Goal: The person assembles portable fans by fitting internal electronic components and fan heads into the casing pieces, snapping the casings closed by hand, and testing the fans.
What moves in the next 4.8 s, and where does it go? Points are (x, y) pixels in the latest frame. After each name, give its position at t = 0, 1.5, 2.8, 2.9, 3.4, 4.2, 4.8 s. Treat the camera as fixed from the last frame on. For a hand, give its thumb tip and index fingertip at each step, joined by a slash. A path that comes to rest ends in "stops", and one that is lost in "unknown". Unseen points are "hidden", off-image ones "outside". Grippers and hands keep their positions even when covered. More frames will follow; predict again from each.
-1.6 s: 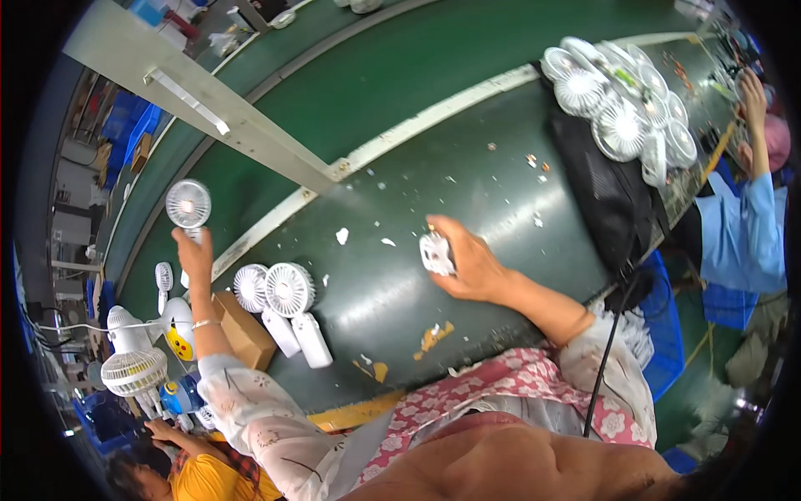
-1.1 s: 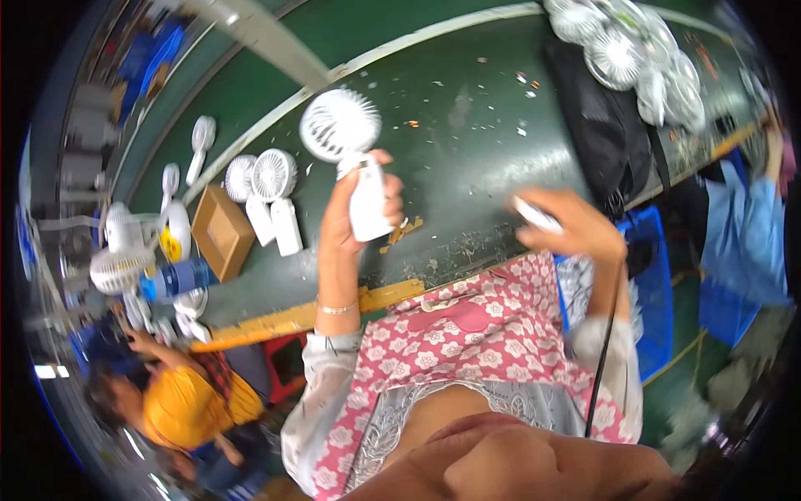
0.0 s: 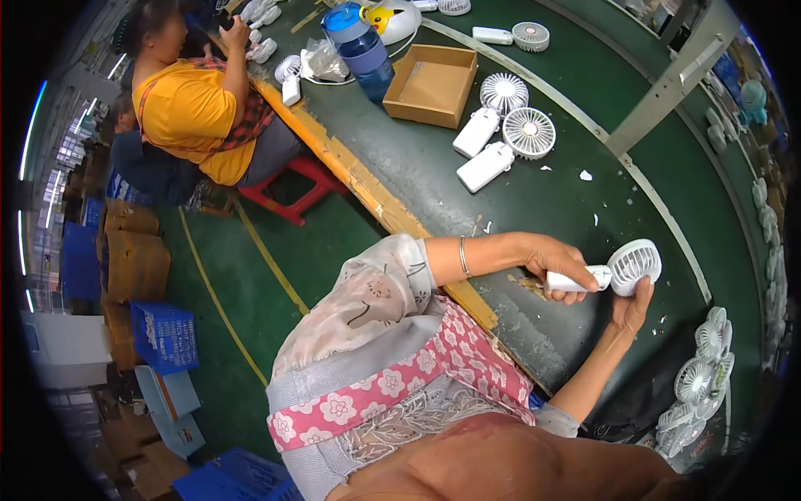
white handheld fan: (613, 272) (728, 412) hidden hidden hidden hidden hidden
white handle casing piece: hidden (586, 251) (561, 427) (550, 439) hidden hidden hidden
white handheld fan: (516, 36) (516, 36) (516, 36) (516, 36) (516, 36) (607, 82) (631, 303)
left hand: (594, 289)/(577, 297) (572, 269)/(584, 247) (581, 284)/(592, 270) (577, 274)/(587, 260) (576, 280)/(586, 270) (592, 100)/(575, 76) (582, 304)/(587, 277)
right hand: (643, 276)/(643, 252) (734, 399)/(728, 427) (558, 440)/(562, 430) (544, 452)/(548, 444) (487, 472)/(475, 469) (537, 399)/(529, 405) (645, 289)/(641, 274)

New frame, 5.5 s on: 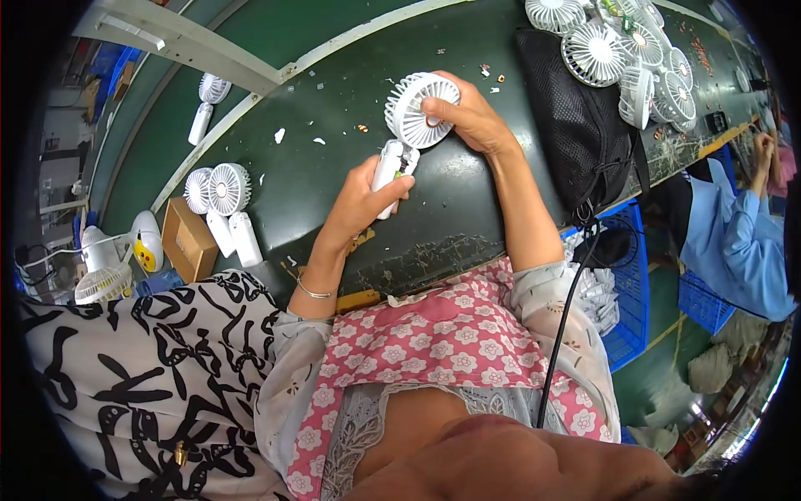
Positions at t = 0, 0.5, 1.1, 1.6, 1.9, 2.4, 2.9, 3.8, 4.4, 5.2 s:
white handheld fan: (413, 129) (422, 91) (444, 67) (481, 21) outside outside hidden hidden hidden hidden
white handheld fan: (208, 100) (208, 100) (208, 100) (208, 100) (208, 100) (208, 100) (208, 100) (306, 19) outside (352, 164)
white handle casing piece: hidden (336, 149) (340, 163) (355, 162) (356, 159) (359, 149) (351, 154) (345, 168) stops
left hand: (411, 183)/(404, 178) (362, 146)/(337, 132) (335, 152)/(329, 143) (350, 154)/(342, 141) (346, 150)/(338, 139) (351, 142)/(344, 134) (332, 145)/(334, 149) (300, 40)/(275, 39) outside/(322, 8) (336, 193)/(390, 201)
right hand: (422, 107)/(414, 89) (449, 68)/(446, 52) (486, 58)/(455, 48) (520, 24)/(501, 5) outside/(708, 6) (635, 16)/outside (383, 118)/(365, 84) (269, 254)/(265, 244) (333, 316)/(328, 308) (370, 127)/(352, 114)

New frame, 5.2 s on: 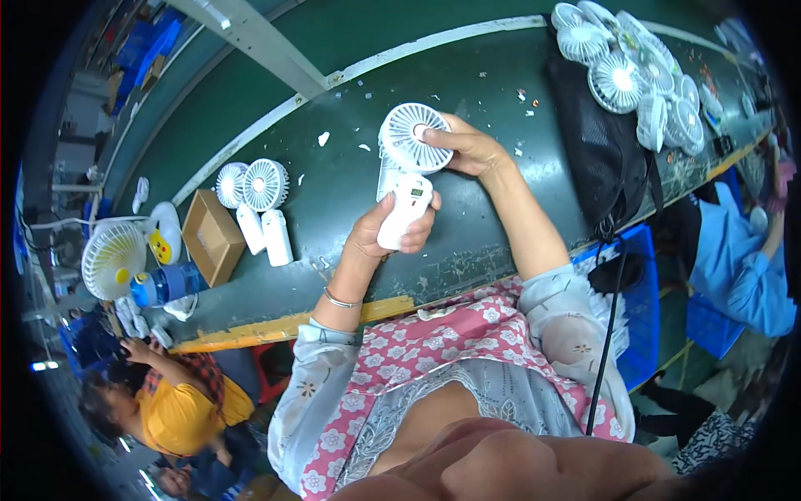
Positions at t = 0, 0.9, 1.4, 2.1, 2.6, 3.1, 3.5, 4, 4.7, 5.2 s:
white handheld fan: (412, 163) (474, 95) (665, 9) (669, 50) (669, 50) (669, 50) (669, 50) (669, 50) (669, 50) hidden
white handle casing piece: (387, 179) (387, 179) (387, 179) (387, 179) (421, 187) stops
white handheld fan: (268, 204) (268, 204) (268, 204) (268, 204) (276, 198) (411, 176) (434, 126) (415, 113) (456, 92) outside
left hand: (386, 193)/(435, 206) (377, 142)/(385, 139) (388, 163)/(360, 136) (390, 156)/(352, 133) (300, 222)/(280, 234) (378, 218)/(418, 223) (408, 160)/(418, 178) (406, 160)/(397, 149) (346, 136)/(384, 138) (380, 166)/(388, 168)
right hand: (422, 134)/(400, 121) (504, 67)/(478, 59) (682, 24)/(688, 40) (560, 27)/(565, 12) (414, 163)/(411, 147) (440, 169)/(406, 126) (473, 107)/(438, 83) (440, 101)/(437, 84) (507, 71)/(480, 59) outside/(696, 17)

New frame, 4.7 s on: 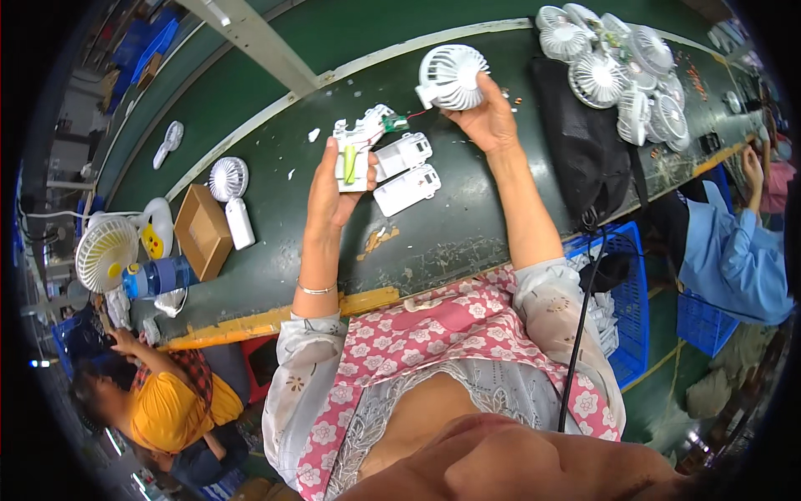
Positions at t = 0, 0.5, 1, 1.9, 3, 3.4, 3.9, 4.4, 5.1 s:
white handheld fan: (432, 96) outside (634, 46) hidden hidden hidden hidden hidden hidden
white handheld fan: (232, 197) (232, 197) (232, 197) (232, 197) (415, 156) (412, 127) (435, 99) (591, 1) (635, 62)
left hand: (329, 140)/(364, 142) (362, 169)/(369, 171) (357, 172)/(366, 175) (290, 141)/(276, 139) (401, 194)/(422, 206) (399, 174)/(387, 159) (334, 132)/(371, 136) (378, 176)/(385, 178) (382, 182)/(386, 183)
right hand: (480, 75)/(455, 65) outside/(661, 12) (646, 73)/(657, 53) (410, 159)/(409, 118) (448, 130)/(422, 114) (438, 111)/(421, 95) (485, 84)/(456, 77) (602, 12)/(603, 1) (662, 74)/(673, 78)

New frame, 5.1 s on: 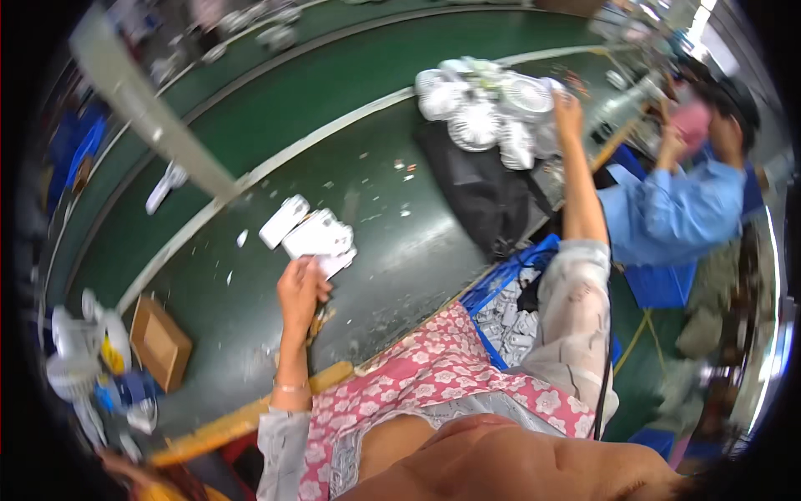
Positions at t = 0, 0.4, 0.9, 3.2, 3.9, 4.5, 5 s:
white handle casing piece: (325, 240) (325, 240) (326, 235) hidden (355, 295) stops
white handheld fan: (168, 185) (168, 185) (185, 166) (312, 246) (287, 230) (321, 230) (542, 33)
left hand: (318, 261)/(321, 261) (232, 223)/(222, 220) (207, 171)/(176, 174) (342, 277)/(336, 264) (272, 263)/(293, 261) (252, 263)/(269, 260) (291, 266)/(257, 248)
right hand: (560, 96)/(572, 96) (427, 136)/(432, 119) (314, 240)/(303, 207) (336, 206)/(333, 181) (323, 194)/(315, 191) (352, 201)/(349, 188) (555, 50)/(560, 53)

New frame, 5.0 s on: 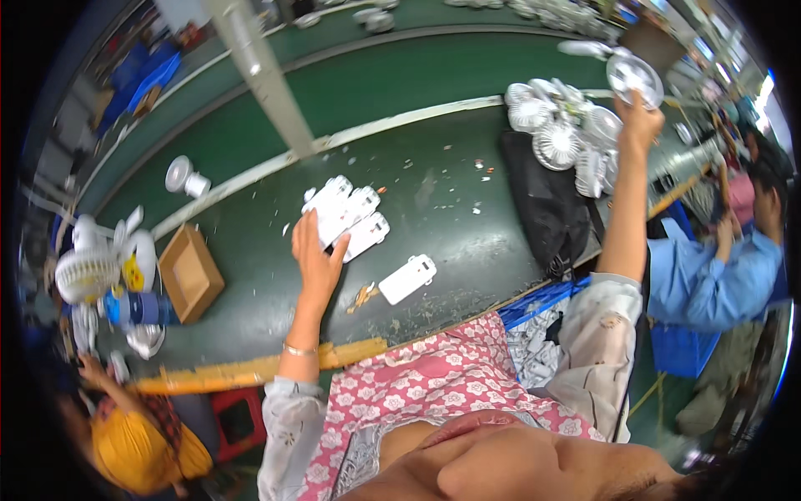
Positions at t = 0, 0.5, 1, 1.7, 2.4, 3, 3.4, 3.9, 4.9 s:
white handle casing piece: (364, 235) (364, 235) (364, 235) (366, 238) (496, 311) hidden hidden hidden hidden
white handle casing piece: (328, 198) (328, 198) (338, 198) (360, 229) (495, 314) hidden hidden hidden hidden
white handle casing piece: (350, 210) (350, 210) (350, 210) (367, 232) (494, 315) hidden hidden hidden hidden
white handle casing piece: (407, 278) (407, 278) (404, 273) (370, 232) (494, 316) hidden hidden hidden hidden
white handheld fan: (626, 73) (629, 134) hidden hidden hidden hidden hidden hidden hidden
white handle casing piece: (340, 214) (339, 219) (360, 216) (366, 232) (492, 318) hidden hidden hidden hidden
white handheld fan: (185, 178) (185, 178) (185, 178) (185, 178) (185, 178) (185, 178) (185, 178) (261, 126) (397, 218)
left hand: (347, 236)/(318, 210) (336, 220)/(301, 198) (346, 210)/(323, 191) (348, 209)/(347, 205) (317, 205)/(335, 209) (338, 212)/(342, 215) (321, 175)/(319, 177) (278, 132)/(260, 142) (375, 246)/(398, 265)
right hand: (635, 91)/(638, 95) (638, 110)/(654, 110) (414, 288)/(407, 257) (391, 258)/(344, 197) (496, 352)/(487, 279) (523, 373)/(532, 370) (358, 270)/(355, 262) (338, 261)/(336, 256) (417, 189)/(398, 177)

